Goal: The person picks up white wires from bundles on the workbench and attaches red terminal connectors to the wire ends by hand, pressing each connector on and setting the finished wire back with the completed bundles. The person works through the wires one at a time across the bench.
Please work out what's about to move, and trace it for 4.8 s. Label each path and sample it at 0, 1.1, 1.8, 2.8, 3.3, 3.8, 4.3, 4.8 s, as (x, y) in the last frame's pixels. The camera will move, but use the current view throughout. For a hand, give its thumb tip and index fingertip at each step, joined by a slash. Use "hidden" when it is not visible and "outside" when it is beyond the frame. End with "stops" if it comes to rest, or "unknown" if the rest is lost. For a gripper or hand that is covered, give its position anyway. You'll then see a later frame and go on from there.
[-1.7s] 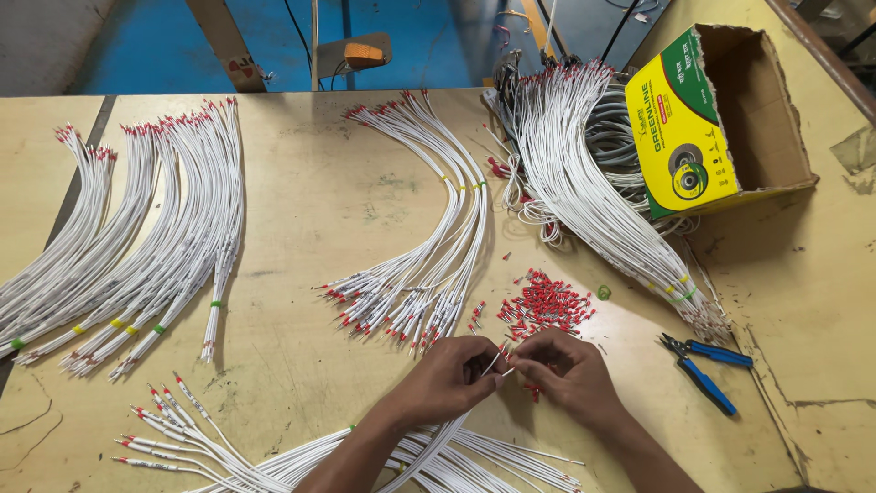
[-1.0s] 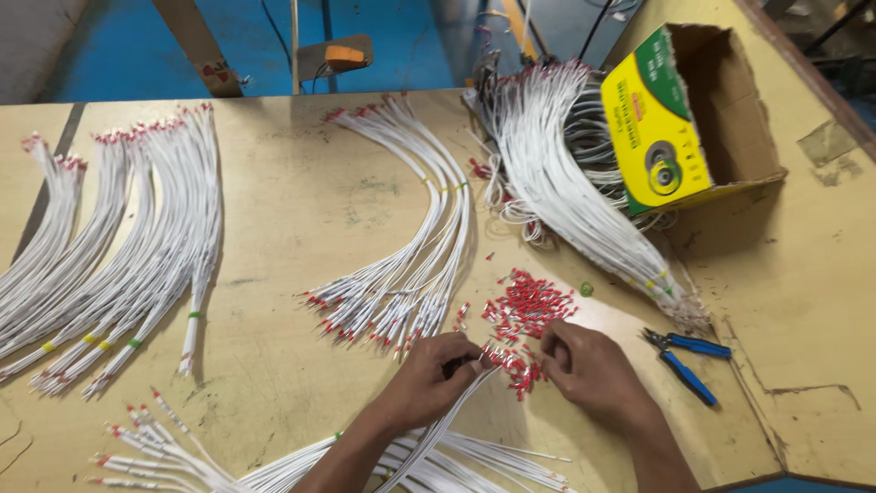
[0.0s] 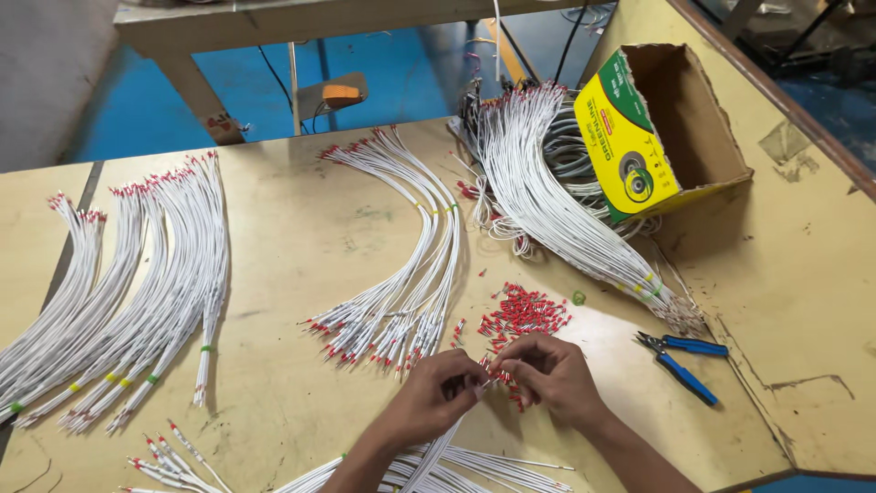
white wire bundle with red tips: (430, 457) (444, 418) (442, 416) (439, 443) (439, 443) (439, 443) (439, 443) (446, 423)
right hand: (508, 364)/(505, 359) (494, 375)/(493, 374) (490, 384)/(492, 370) (565, 361)/(560, 353) (555, 337)/(556, 334) (551, 346)/(551, 339) (558, 353)/(562, 346) (583, 353)/(586, 345)

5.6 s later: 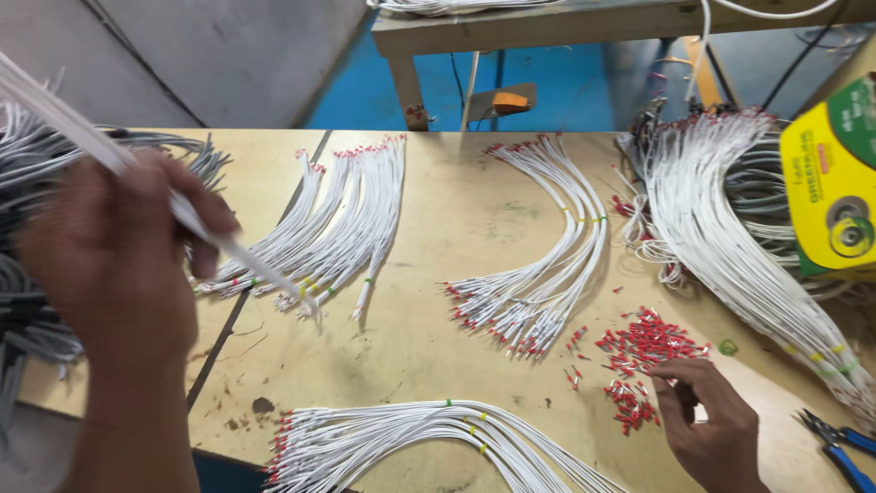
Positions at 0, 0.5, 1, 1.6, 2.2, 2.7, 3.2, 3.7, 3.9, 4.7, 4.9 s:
white wire bundle with red tips: (171, 201) (427, 141) (529, 186) (534, 193) (537, 203) (534, 219) (542, 221) (530, 231) stops
white wire bundle with red tips: hidden hidden hidden hidden hidden hidden hidden (445, 394) (424, 402) (441, 377) (444, 439)
left hand: (150, 169)/(193, 201) (401, 73)/(420, 98) (506, 111)/(517, 122) (516, 133)/(520, 144) (517, 151)/(522, 163) (553, 206)/(534, 208) (565, 198)/(549, 200) (443, 391)/(437, 383) (426, 406)/(416, 399) (418, 393)/(414, 383) (415, 444)/(419, 429)
right hand: (657, 380)/(659, 371) (640, 377)/(642, 367) (629, 353)/(633, 344) (623, 338)/(629, 330) (630, 344)/(634, 336) (635, 361)/(637, 353) (642, 367)/(648, 358) (615, 386)/(617, 375) (571, 408)/(573, 397) (573, 466)/(565, 445) (600, 449)/(600, 440)

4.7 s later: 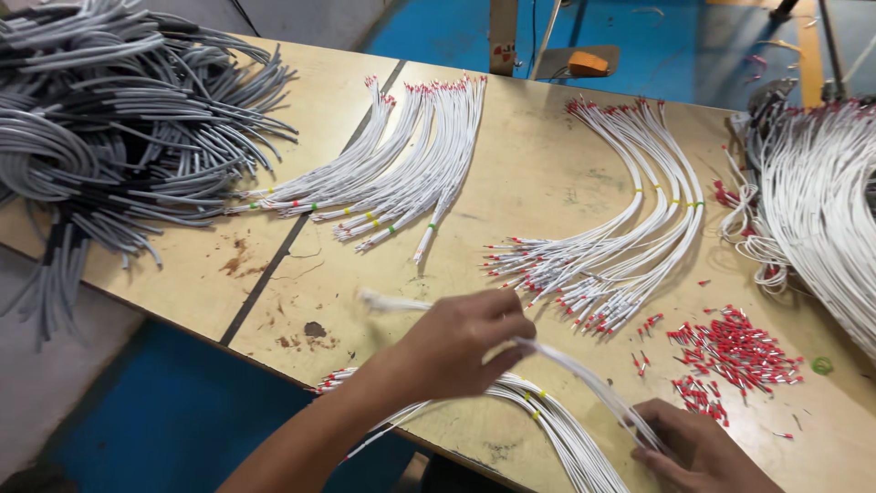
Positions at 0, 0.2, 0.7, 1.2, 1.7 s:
white wire bundle with red tips: (523, 342) (512, 402) (494, 418) (482, 416) (442, 363)
left hand: (526, 357)/(522, 345) (506, 405)/(511, 391) (492, 426)/(493, 414) (671, 451)/(665, 444) (687, 402)/(687, 423)
right hand: (636, 454)/(629, 432) (661, 443)/(664, 434) (657, 430)/(659, 418) (763, 404)/(715, 375) (749, 383)/(708, 382)

